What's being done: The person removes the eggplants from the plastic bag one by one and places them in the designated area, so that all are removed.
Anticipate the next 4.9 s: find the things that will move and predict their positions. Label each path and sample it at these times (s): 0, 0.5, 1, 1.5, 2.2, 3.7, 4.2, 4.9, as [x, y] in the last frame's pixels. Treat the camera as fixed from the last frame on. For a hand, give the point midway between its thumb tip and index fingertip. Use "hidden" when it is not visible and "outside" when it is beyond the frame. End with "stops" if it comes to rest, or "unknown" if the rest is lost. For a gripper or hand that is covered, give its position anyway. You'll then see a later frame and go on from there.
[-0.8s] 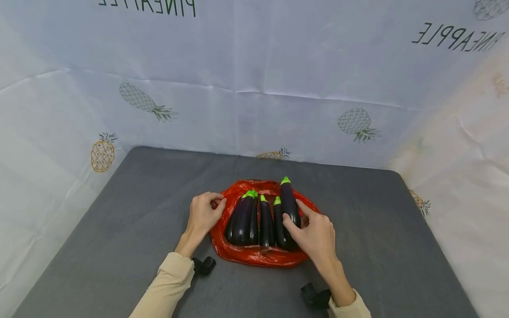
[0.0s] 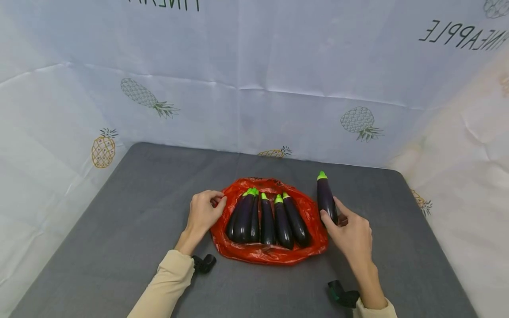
dark purple eggplant with green stem: [326, 200] [338, 206] stops
right hand: [332, 206] [342, 211] [345, 214] [345, 218] [345, 218] [306, 211] [289, 212] [261, 213]

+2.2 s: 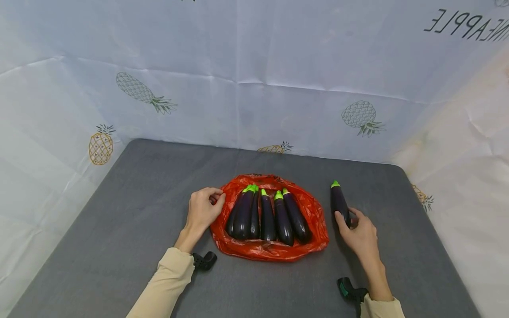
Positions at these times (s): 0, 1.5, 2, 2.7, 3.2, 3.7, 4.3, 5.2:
right hand: [346, 214] [307, 208] [289, 209] [261, 211] [246, 214] stops

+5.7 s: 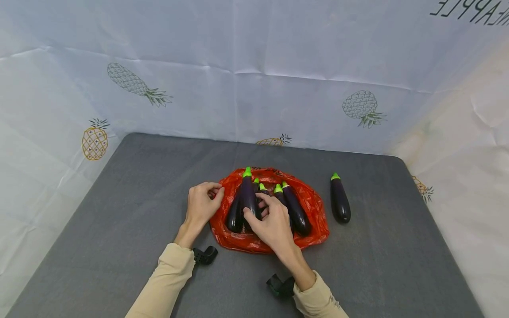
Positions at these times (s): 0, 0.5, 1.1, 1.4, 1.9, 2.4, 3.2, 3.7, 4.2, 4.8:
dark purple eggplant with green stem: [249, 197] [270, 189] [301, 181] [314, 178] [324, 185] [324, 190] stops
right hand: [249, 204] [270, 196] [303, 188] [317, 186] [327, 191] [330, 195] [328, 198] [328, 200] [330, 197] [329, 194]

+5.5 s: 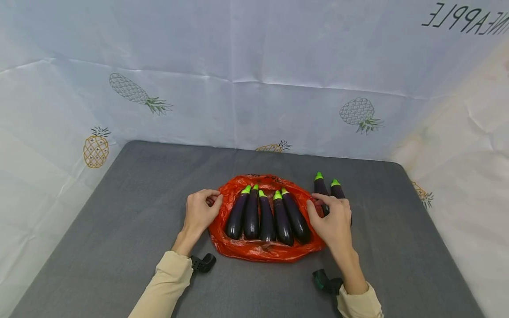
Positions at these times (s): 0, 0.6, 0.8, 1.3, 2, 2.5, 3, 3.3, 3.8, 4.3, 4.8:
dark purple eggplant with green stem: [295, 216] [295, 216] [295, 216] [294, 214] [293, 214] [293, 214] [295, 212] [294, 211] [294, 209] [294, 206] [299, 201]
right hand: [312, 202] [297, 210] [296, 211] [295, 212] [295, 214] [296, 214] [297, 213] [297, 212] [296, 212] [297, 210] [302, 206]

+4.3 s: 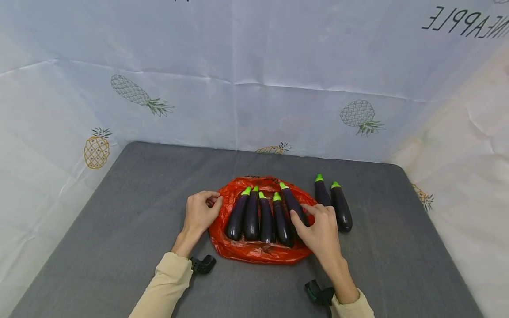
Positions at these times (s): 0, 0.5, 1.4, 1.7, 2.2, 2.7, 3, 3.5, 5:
dark purple eggplant with green stem: [294, 208] [299, 203] [322, 196] [328, 194] [340, 192] [351, 192] [357, 194] [358, 200] [353, 201]
right hand: [297, 212] [302, 207] [326, 201] [333, 200] [345, 198] [357, 196] [364, 198] [366, 202] [358, 204]

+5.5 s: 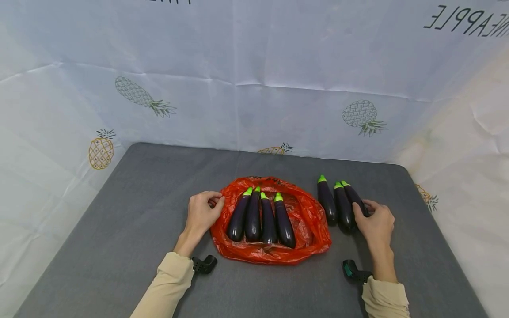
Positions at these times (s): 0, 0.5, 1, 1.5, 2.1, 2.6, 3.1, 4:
right hand: [363, 205] [361, 207] [362, 205] [363, 201] [342, 197] [319, 201] [303, 206] [284, 217]

